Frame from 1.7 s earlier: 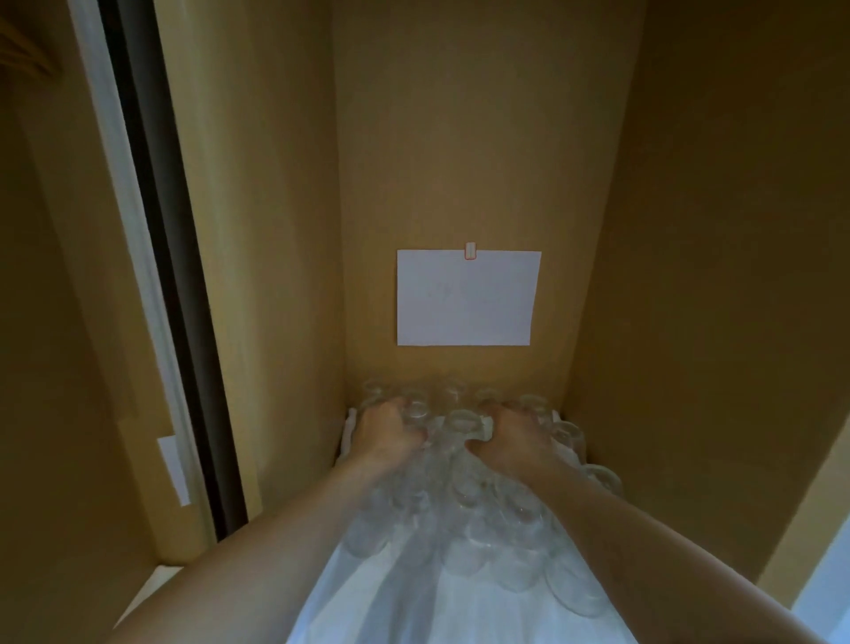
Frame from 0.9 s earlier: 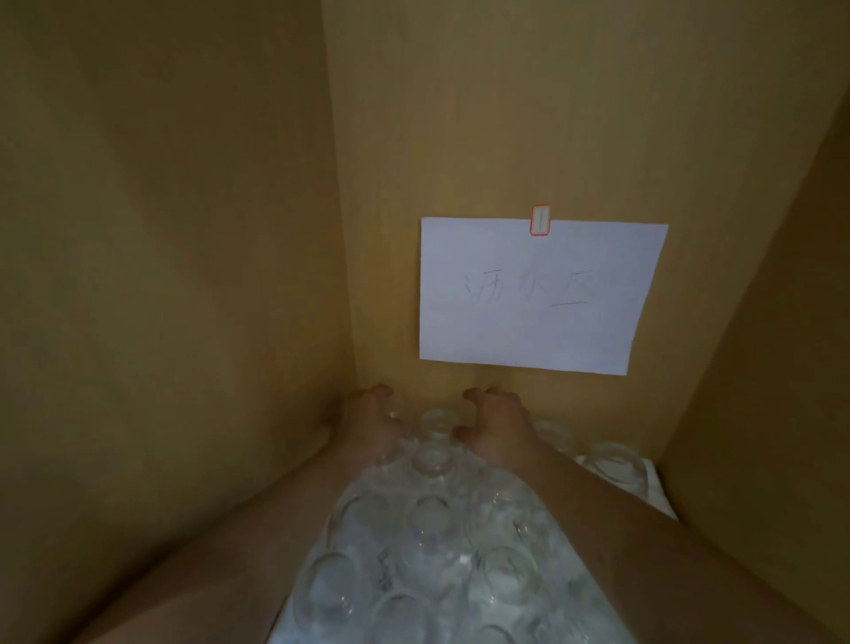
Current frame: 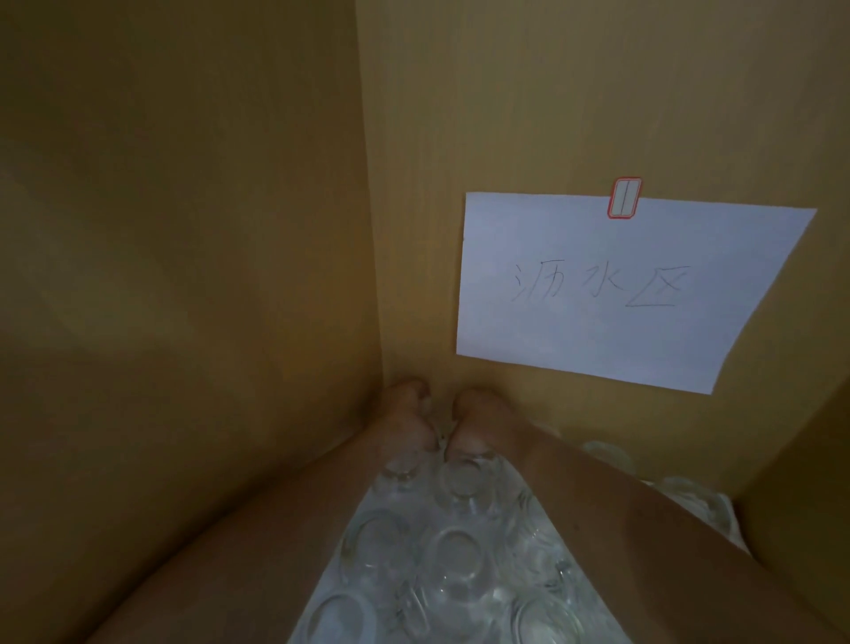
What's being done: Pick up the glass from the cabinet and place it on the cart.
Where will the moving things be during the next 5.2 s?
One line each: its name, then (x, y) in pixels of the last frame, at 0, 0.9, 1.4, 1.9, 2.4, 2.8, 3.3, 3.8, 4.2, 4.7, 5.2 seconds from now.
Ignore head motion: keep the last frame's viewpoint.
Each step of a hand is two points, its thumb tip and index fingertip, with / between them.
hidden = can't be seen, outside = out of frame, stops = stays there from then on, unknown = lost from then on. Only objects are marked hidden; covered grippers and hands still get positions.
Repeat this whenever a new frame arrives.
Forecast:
tall clear glass tumbler: (418, 414) (410, 354) (405, 478) hidden hidden hidden hidden hidden hidden hidden hidden
patterned glass mug with handle: (471, 432) (555, 386) outside hidden hidden hidden hidden hidden hidden hidden hidden
left hand: (432, 449)/(427, 396) (452, 367)/(396, 311) (461, 549)/(351, 435) unknown
right hand: (451, 464)/(455, 441) (554, 352)/(609, 339) outside unknown

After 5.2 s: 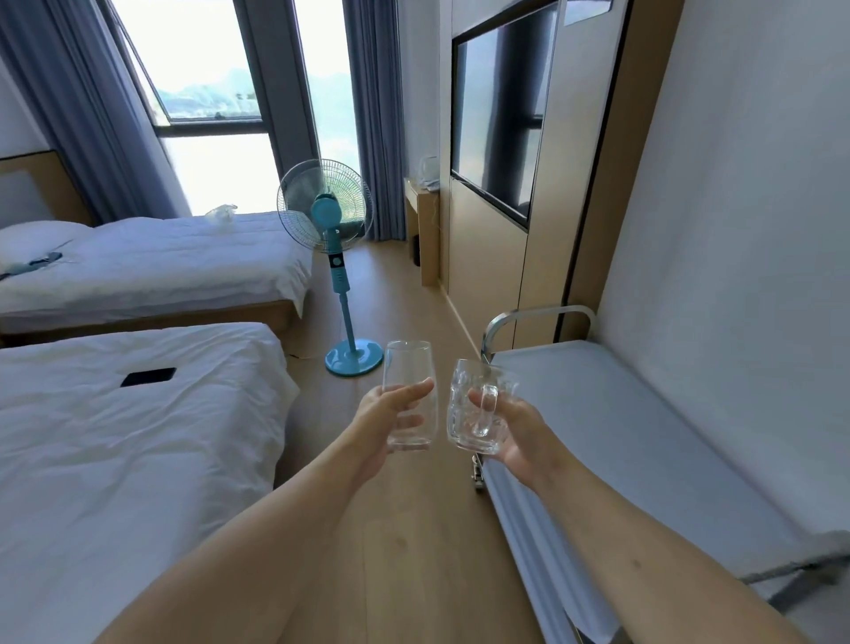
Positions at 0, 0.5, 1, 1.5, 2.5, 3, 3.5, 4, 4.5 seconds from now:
tall clear glass tumbler: (410, 394) (441, 340) (460, 309) (502, 316) (555, 321) (559, 317) (559, 325) (558, 309) (518, 289)
patterned glass mug with handle: (479, 406) (492, 360) (502, 335) (543, 344) (588, 339) stops
left hand: (435, 386)/(416, 392) (459, 334)/(451, 348) (473, 304)/(471, 318) (512, 307)/(508, 320) (563, 334)/(556, 320) (565, 330)/(561, 315) (564, 335)/(559, 324) (560, 322)/(560, 306) (518, 300)/(526, 284)
right hand: (469, 397)/(465, 385) (477, 346)/(478, 349) (491, 319)/(498, 326) (527, 329)/(544, 343) (567, 342)/(596, 334) (575, 346)/(599, 334) (579, 346)/(602, 336) (586, 332)/(612, 328) (532, 327)/(563, 323)

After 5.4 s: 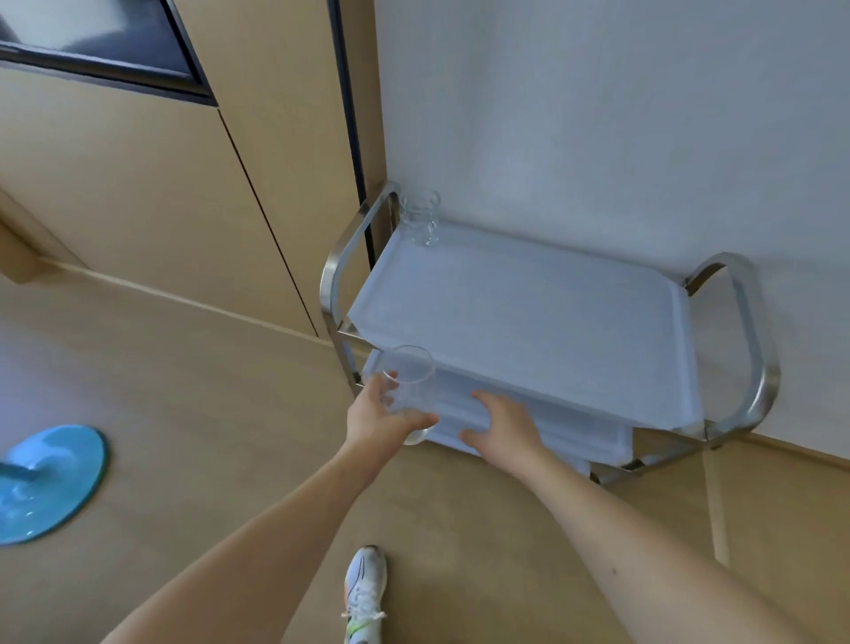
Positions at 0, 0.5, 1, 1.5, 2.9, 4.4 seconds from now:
tall clear glass tumbler: (409, 390) (398, 407) (402, 383) (406, 373) (421, 299) (418, 318)
left hand: (435, 414)/(406, 378) (418, 425)/(396, 401) (420, 397)/(401, 376) (422, 380)/(402, 359) (432, 307)/(416, 295) (427, 352)/(412, 327)
right hand: (460, 428)/(474, 389) (437, 433)/(449, 404) (436, 403)/(446, 380) (434, 388)/(442, 368) (430, 352)/(438, 340) (431, 366)/(441, 352)

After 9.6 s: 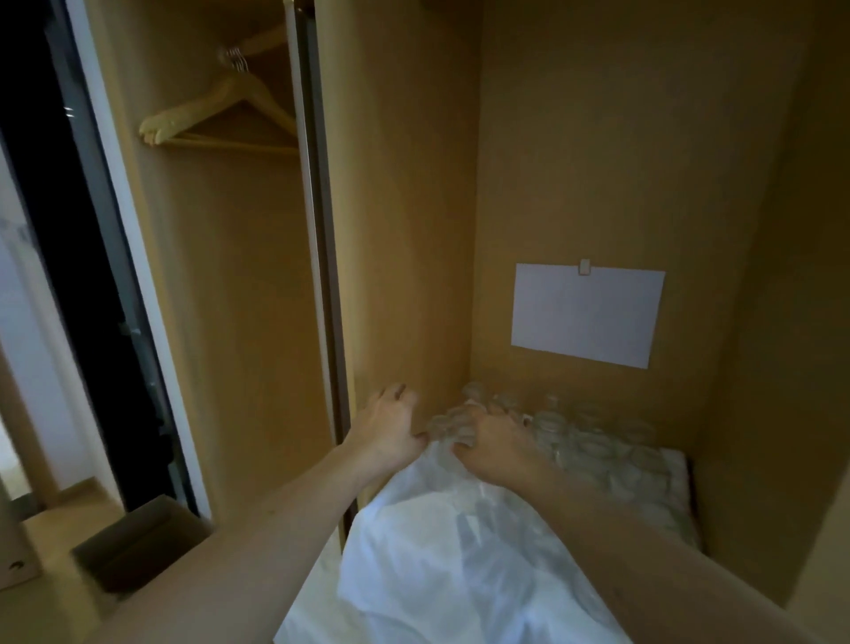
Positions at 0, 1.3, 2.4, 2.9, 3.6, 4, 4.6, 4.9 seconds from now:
tall clear glass tumbler: hidden (558, 401) (558, 401) (561, 405) (543, 376) (531, 332) (499, 334) (489, 336)
patterned glass mug with handle: hidden (597, 411) (597, 411) (593, 424) (588, 406) (584, 365) (572, 376) (570, 379)
left hand: (430, 432)/(415, 389) (507, 396)/(508, 372) (557, 409)/(559, 385) (556, 414)/(562, 404) (548, 379)/(561, 361) (539, 345)/(542, 312) (503, 343)/(477, 325) (498, 364)/(482, 348)
right hand: (454, 442)/(459, 414) (516, 402)/(541, 384) (569, 407)/(581, 397) (574, 435)/(579, 413) (573, 401)/(582, 377) (568, 364)/(598, 329) (549, 362)/(604, 365) (550, 370)/(585, 387)

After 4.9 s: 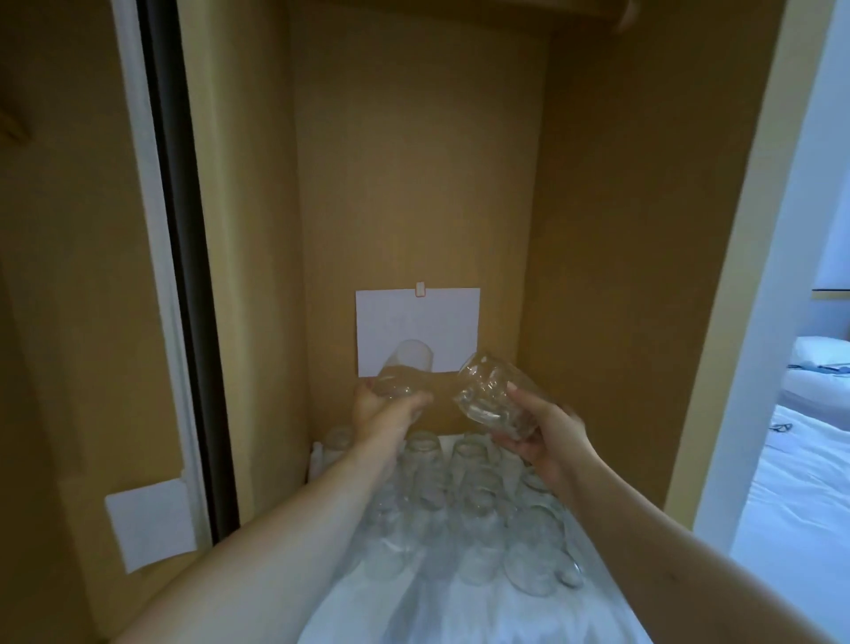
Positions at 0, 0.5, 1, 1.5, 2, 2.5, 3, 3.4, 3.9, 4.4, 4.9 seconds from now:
tall clear glass tumbler: (402, 373) (496, 401) (770, 479) outside outside outside outside outside outside outside hidden
patterned glass mug with handle: (495, 394) (612, 421) outside outside outside outside outside hidden hidden hidden hidden
left hand: (432, 400)/(395, 388) (544, 435)/(489, 398) outside/(733, 454) outside outside outside outside outside outside outside unknown
right hand: (505, 391)/(514, 397) (641, 422)/(616, 411) outside outside outside outside outside unknown

